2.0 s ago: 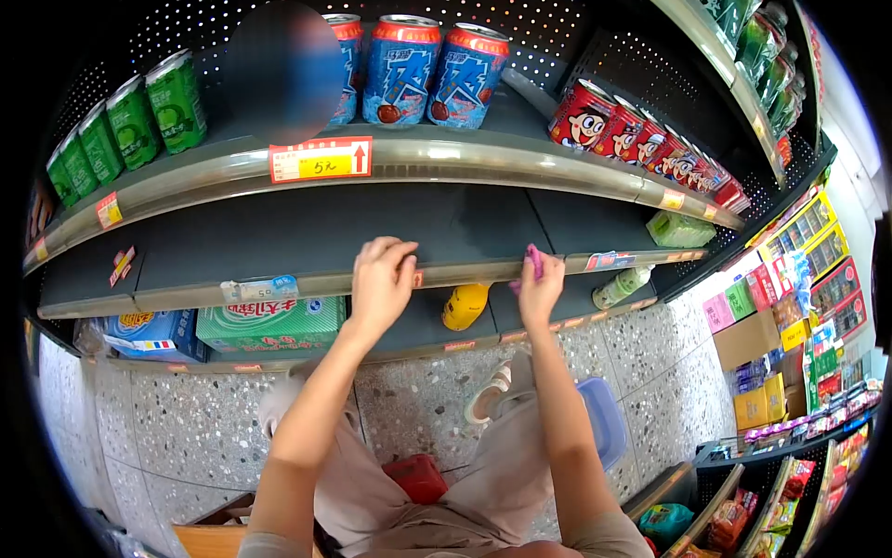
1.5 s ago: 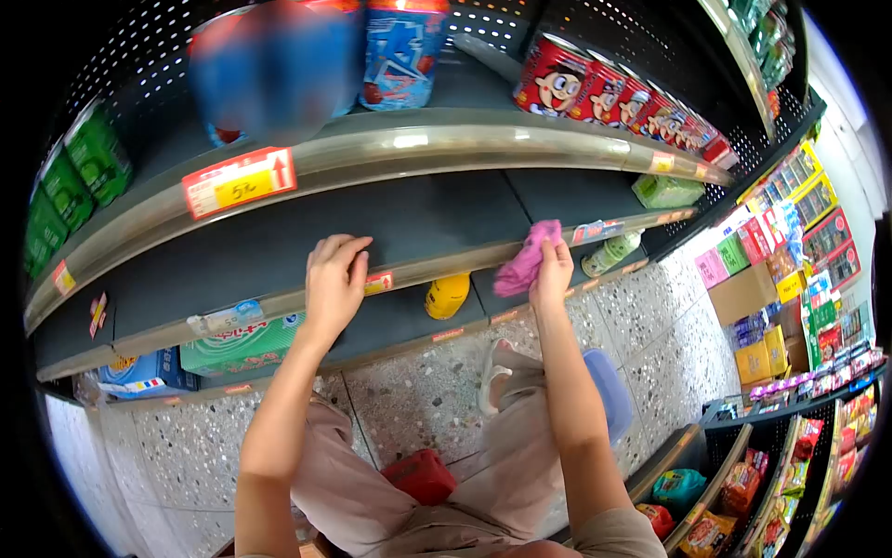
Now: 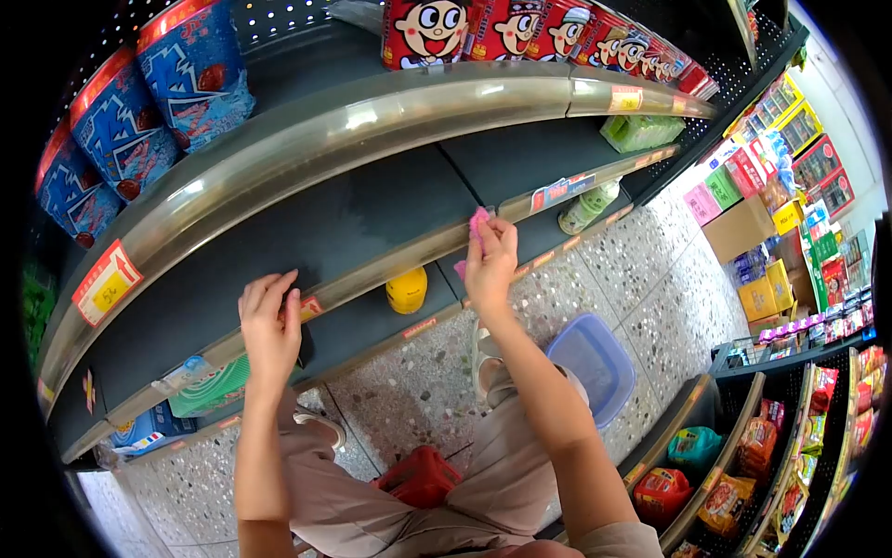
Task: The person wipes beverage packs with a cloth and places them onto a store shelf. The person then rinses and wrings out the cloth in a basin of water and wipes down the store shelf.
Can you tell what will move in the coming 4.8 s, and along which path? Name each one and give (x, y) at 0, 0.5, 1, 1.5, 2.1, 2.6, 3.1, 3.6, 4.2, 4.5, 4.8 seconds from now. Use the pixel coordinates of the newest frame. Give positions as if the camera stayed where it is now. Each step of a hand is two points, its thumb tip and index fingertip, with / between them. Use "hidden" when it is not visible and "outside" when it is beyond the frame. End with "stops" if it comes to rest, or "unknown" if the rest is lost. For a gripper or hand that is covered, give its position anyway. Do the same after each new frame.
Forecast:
pink cloth: (478, 227) (473, 227) (474, 229) (459, 235) (482, 225) (450, 241) (487, 226) (448, 251) (489, 239) (479, 244) (452, 260)
left hand: (292, 293)/(291, 276) (303, 284)/(303, 267) (302, 286)/(301, 269) (307, 283)/(307, 267) (303, 290)/(303, 274) (346, 285)/(347, 258) (351, 283)/(352, 257) (349, 284)/(349, 261) (351, 283)/(352, 259) (348, 284)/(348, 262) (345, 285)/(346, 263)
right hand: (476, 234)/(478, 219) (475, 238)/(474, 222) (472, 240)/(474, 222) (463, 254)/(461, 231) (479, 237)/(483, 219) (451, 255)/(450, 234) (482, 235)/(485, 216) (449, 263)/(449, 243) (485, 243)/(486, 236) (475, 253)/(479, 236) (450, 261)/(453, 252)

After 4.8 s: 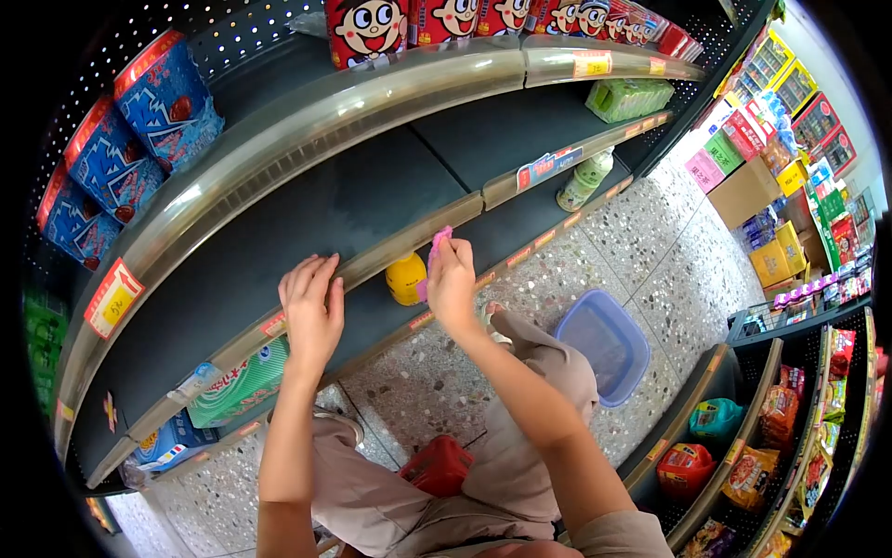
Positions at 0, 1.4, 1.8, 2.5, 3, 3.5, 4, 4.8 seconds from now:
pink cloth: (439, 246) (446, 216) (431, 220) (438, 220) (424, 227) (430, 225) (427, 227) (413, 235)
right hand: (436, 247)/(439, 237) (452, 228)/(449, 210) (430, 237)/(431, 216) (446, 240)/(439, 217) (430, 245)/(426, 222) (439, 246)/(431, 223) (431, 247)/(429, 222) (421, 259)/(413, 232)

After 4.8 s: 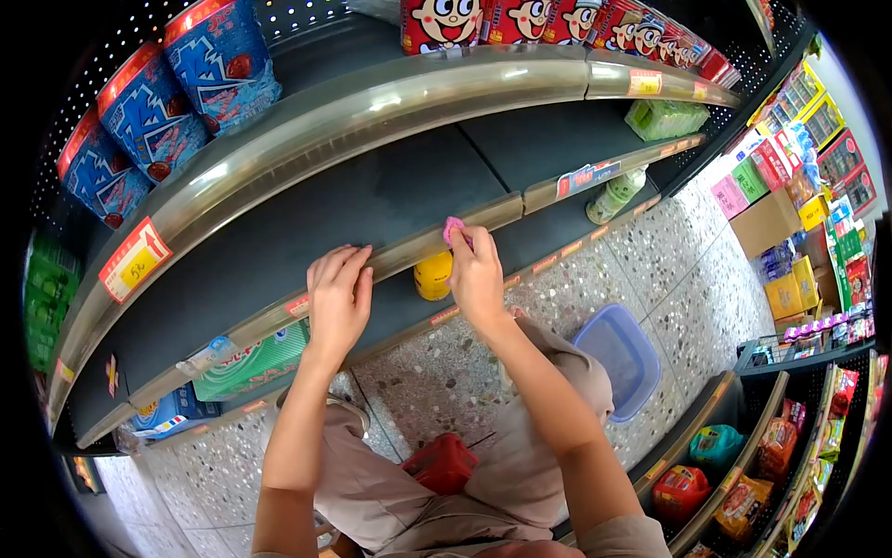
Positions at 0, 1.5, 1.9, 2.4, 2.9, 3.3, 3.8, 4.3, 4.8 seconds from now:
pink cloth: (453, 230) (453, 230) (445, 232) (449, 232) (473, 222) (470, 229) (451, 243) (446, 251) (476, 239)
right hand: (458, 256)/(454, 228) (456, 253)/(455, 226) (449, 257)/(446, 230) (459, 256)/(453, 230) (480, 242)/(475, 220) (468, 260)/(471, 225) (449, 273)/(452, 239) (450, 280)/(449, 248) (476, 262)/(478, 238)

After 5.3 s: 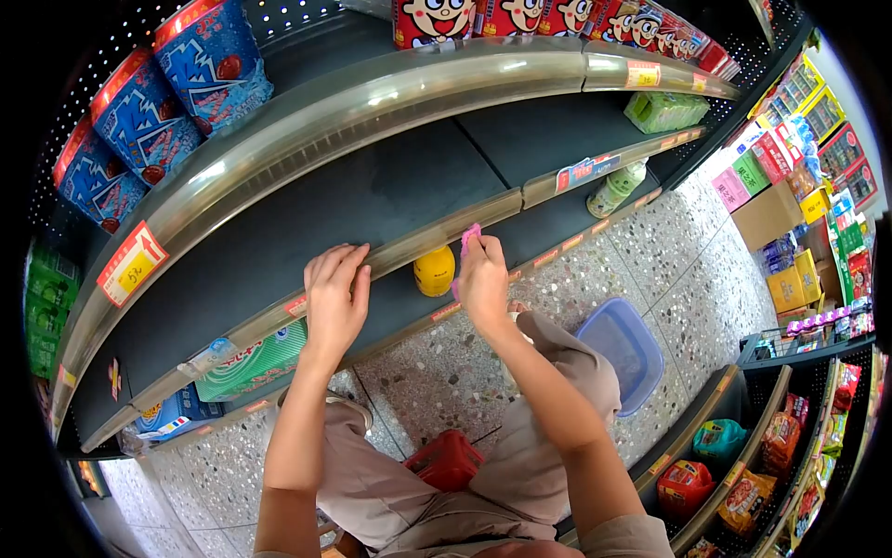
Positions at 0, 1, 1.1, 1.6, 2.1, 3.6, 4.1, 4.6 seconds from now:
pink cloth: (468, 239) (450, 247) (458, 243) (477, 234) (454, 246) (448, 227) (428, 236) (438, 231)
right hand: (467, 258)/(470, 240) (456, 270)/(454, 248) (463, 265)/(462, 243) (480, 254)/(479, 235) (455, 267)/(454, 245) (452, 244)/(450, 224) (432, 262)/(428, 235) (445, 253)/(440, 228)

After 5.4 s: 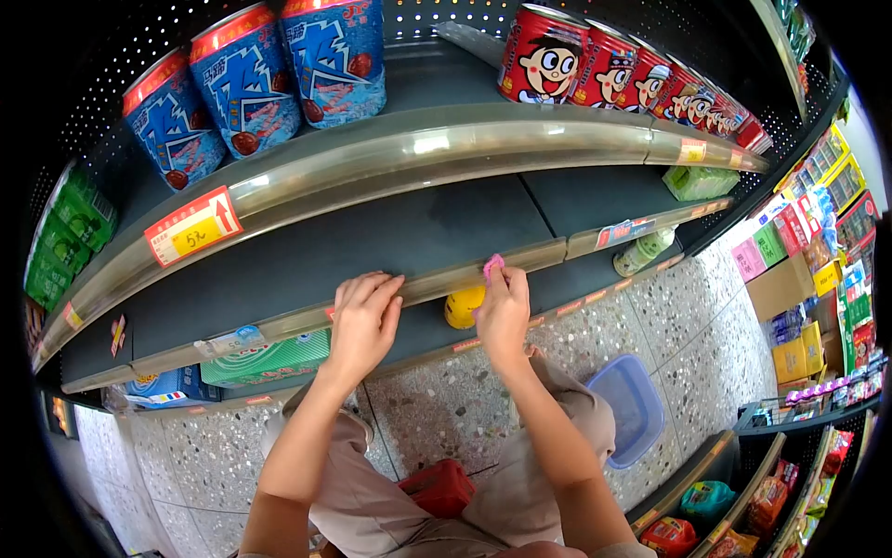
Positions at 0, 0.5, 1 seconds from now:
pink cloth: (492, 268) (474, 272) (502, 266)
right hand: (490, 289)/(494, 263) (475, 293)/(475, 269) (507, 286)/(506, 260)

